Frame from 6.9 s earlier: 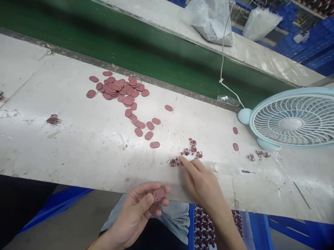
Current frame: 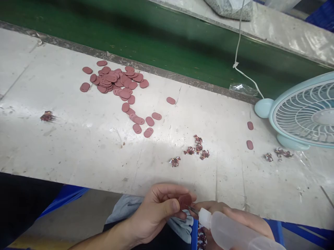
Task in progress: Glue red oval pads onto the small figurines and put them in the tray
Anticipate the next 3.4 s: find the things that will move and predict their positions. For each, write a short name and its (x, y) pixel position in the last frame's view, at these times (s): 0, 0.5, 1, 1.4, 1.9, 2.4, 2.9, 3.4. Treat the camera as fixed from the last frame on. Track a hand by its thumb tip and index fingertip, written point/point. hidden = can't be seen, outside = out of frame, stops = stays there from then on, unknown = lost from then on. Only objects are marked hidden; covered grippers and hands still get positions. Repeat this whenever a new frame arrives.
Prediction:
red oval pad: (185, 201) (185, 201) (184, 201) (168, 187) (158, 188) (164, 193) (173, 205) (176, 205)
small dark red figurine: (204, 154) (204, 154) (204, 154) (204, 154) (208, 154) (205, 196) (181, 207) (184, 207)
left hand: (182, 203)/(186, 193) (181, 201)/(185, 192) (180, 199)/(185, 190) (164, 185)/(170, 178) (155, 186)/(161, 178) (160, 194)/(166, 183) (170, 214)/(167, 212) (170, 206)/(172, 210)

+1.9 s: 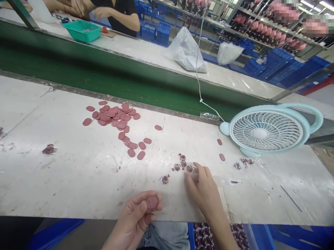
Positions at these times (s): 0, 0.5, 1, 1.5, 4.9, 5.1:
red oval pad: (152, 202) (157, 205) (165, 213) (166, 213) hidden hidden
red oval pad: (141, 155) (141, 155) (141, 155) (141, 155) (148, 194) (172, 215)
small dark red figurine: (190, 169) (187, 200) (170, 213) (172, 212) hidden hidden
left hand: (149, 198)/(154, 193) (154, 205)/(158, 197) (163, 221)/(160, 221) (162, 215)/(164, 217) (164, 201)/(155, 195) (182, 219)/(175, 208)
right hand: (191, 174)/(192, 165) (186, 200)/(183, 196) (169, 220)/(168, 219) (171, 220)/(168, 215) outside/(223, 239) (240, 198)/(216, 183)

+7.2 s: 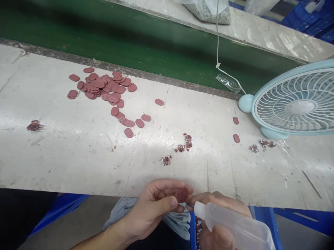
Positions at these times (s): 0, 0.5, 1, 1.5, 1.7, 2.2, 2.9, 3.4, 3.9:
translucent glue bottle: (235, 225) (221, 165) (220, 163) stops
red oval pad: (181, 194) (172, 190) (153, 187) (154, 186) (162, 189) (165, 193) (167, 192) (168, 194) (170, 195)
small dark red figurine: (188, 145) (188, 145) (188, 149) (192, 167) (176, 194) (173, 193) (174, 192) (175, 193) (176, 194)
left hand: (178, 200)/(182, 185) (167, 192)/(173, 180) (149, 187)/(156, 177) (151, 187)/(158, 175) (156, 196)/(160, 180) (166, 203)/(164, 198) (165, 200)/(164, 203) (167, 201)/(165, 205) (169, 201)/(166, 205)
right hand: (225, 225)/(218, 200) (235, 166)/(228, 165) (193, 157)/(183, 146) (193, 169)/(189, 165) (179, 193)/(175, 187) (175, 195)/(172, 190) (176, 196)/(173, 189) (176, 197)/(175, 193) (178, 197)/(177, 193)

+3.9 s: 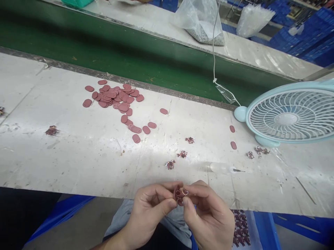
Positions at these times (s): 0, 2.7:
red oval pad: (136, 138) (165, 189)
left hand: (176, 200)/(174, 203) (178, 198)/(175, 184)
right hand: (184, 196)/(184, 191) (249, 183)/(221, 173)

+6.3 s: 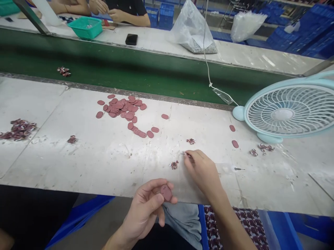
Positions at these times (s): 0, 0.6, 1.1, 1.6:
small dark red figurine: (187, 155) (177, 192) (174, 194) (174, 192)
left hand: (162, 195)/(164, 182) (170, 204)/(169, 191) (166, 204)/(166, 191) (165, 201)/(164, 201)
right hand: (187, 156)/(183, 155) (176, 193)/(173, 195) (173, 194)/(171, 198) (173, 191)/(172, 196)

